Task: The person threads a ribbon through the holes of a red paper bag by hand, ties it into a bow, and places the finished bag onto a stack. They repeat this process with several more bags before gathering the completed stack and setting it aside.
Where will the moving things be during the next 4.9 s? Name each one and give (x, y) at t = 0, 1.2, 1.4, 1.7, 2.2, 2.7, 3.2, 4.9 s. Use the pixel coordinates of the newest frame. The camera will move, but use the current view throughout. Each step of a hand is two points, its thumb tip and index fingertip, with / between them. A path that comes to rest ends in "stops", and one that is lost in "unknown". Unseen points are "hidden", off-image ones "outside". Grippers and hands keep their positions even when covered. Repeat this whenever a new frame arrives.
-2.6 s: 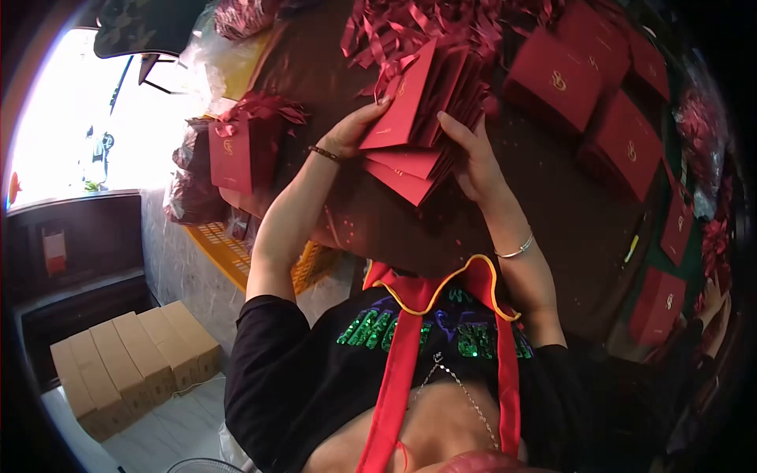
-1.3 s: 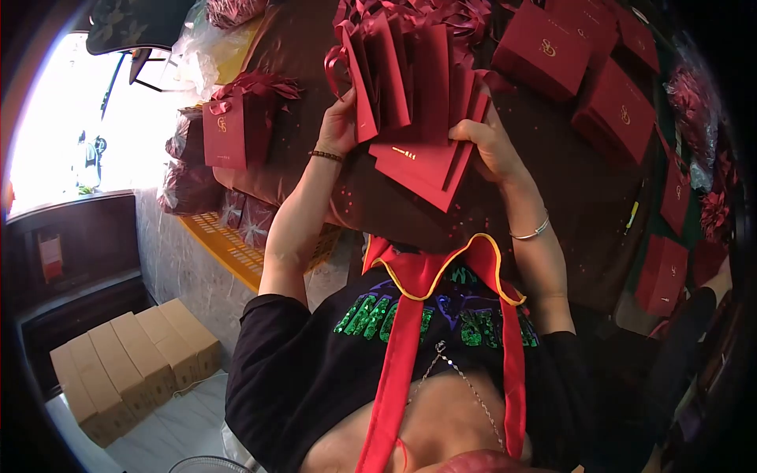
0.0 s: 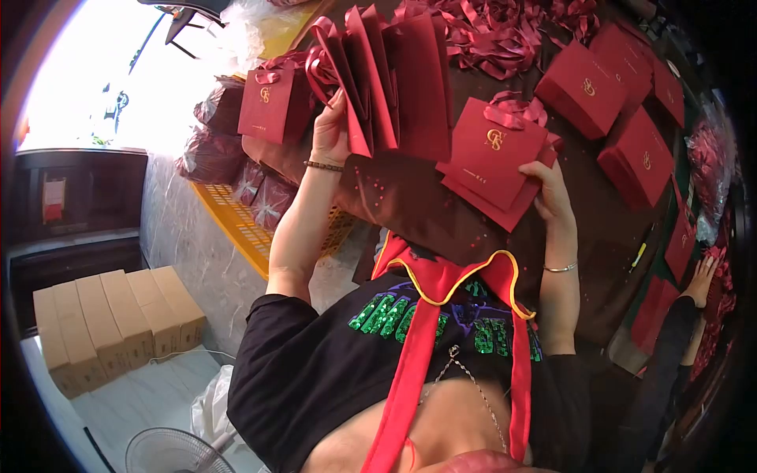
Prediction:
fanned bunch of red gift bags with ribbons: (384, 85) (256, 86) (254, 92) (260, 96) (263, 90) (236, 92) (253, 94) (333, 19)
stack of red gift bags with ribbons: (272, 104) (272, 104) (272, 104) (272, 104) (272, 104) (272, 102) (283, 101) (336, 31)
left hand: (332, 102)/(348, 83) (226, 93)/(232, 83) (226, 96)/(233, 86) (236, 87)/(241, 81) (237, 91)/(244, 83) (209, 99)/(214, 89) (228, 91)/(235, 81) outside
right hand: (526, 166)/(526, 136) (399, 146)/(404, 128) (288, 111)/(319, 108) (274, 114)/(308, 87) (287, 103)/(292, 111) (290, 100)/(292, 106) (296, 91)/(299, 96) (339, 35)/(356, 11)

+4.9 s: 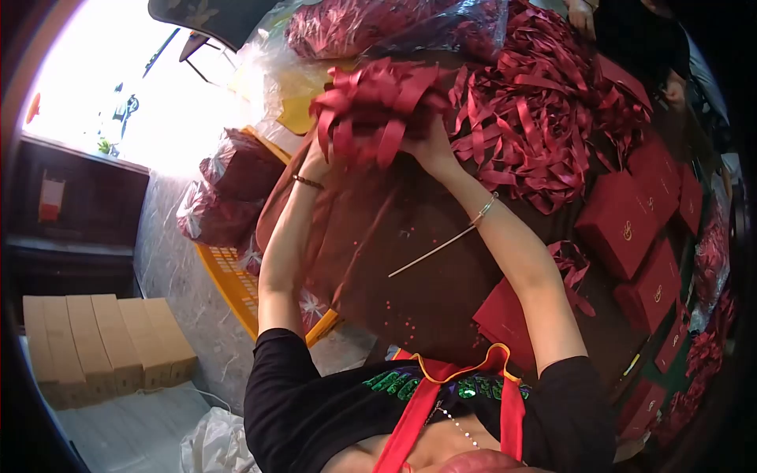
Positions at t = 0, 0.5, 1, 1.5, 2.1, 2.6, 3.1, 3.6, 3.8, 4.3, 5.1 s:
fanned bunch of red gift bags with ribbons: (376, 109) (392, 74) (393, 65) stops
small bunch of red gift bags with ribbons: (515, 313) (515, 313) (515, 313) (515, 313) (531, 329) (356, 186) (349, 156) (361, 170) stops
stack of red gift bags with ribbons: (381, 130) (396, 99) (404, 93) stops
stack of flat red bags without ribbons: (619, 225) (619, 225) (619, 225) (619, 225) (619, 225) (619, 225) (619, 225) (619, 225) (620, 222) (612, 231) (551, 341)
left hand: (361, 48)/(371, 40) (385, 63)/(384, 66) (364, 31)/(361, 29) (515, 263)/(506, 237) (520, 316)/(512, 279) (337, 172)/(338, 150) (340, 139)/(336, 121) (612, 205)/(605, 179) (628, 203)/(614, 185) (610, 220)/(601, 193) (557, 316)/(568, 282)
right hand: (386, 141)/(405, 103) (477, 170)/(468, 149) (611, 320)/(615, 304) (563, 345)/(573, 326) (557, 335)/(572, 309) (542, 346)/(546, 328) (553, 358)/(556, 344) (633, 280)/(624, 265) (641, 263)/(629, 253) (619, 265)/(617, 258) (578, 333)/(574, 303)

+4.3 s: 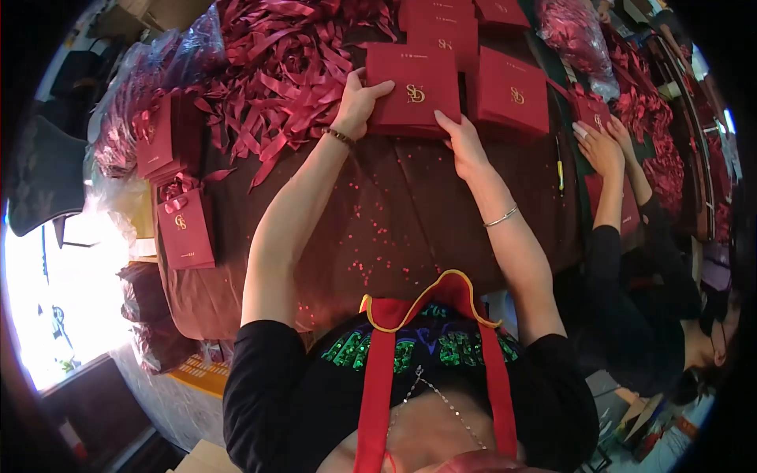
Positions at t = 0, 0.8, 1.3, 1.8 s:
stack of flat red bags without ribbons: (412, 90) (425, 225) (406, 216) (408, 218)
left hand: (393, 84)/(375, 72) (388, 204)/(390, 166) (385, 217)/(355, 193) (305, 148)/(305, 139)
right hand: (438, 109)/(439, 105) (438, 197)/(411, 177) (423, 205)/(404, 167) (427, 210)/(409, 171)

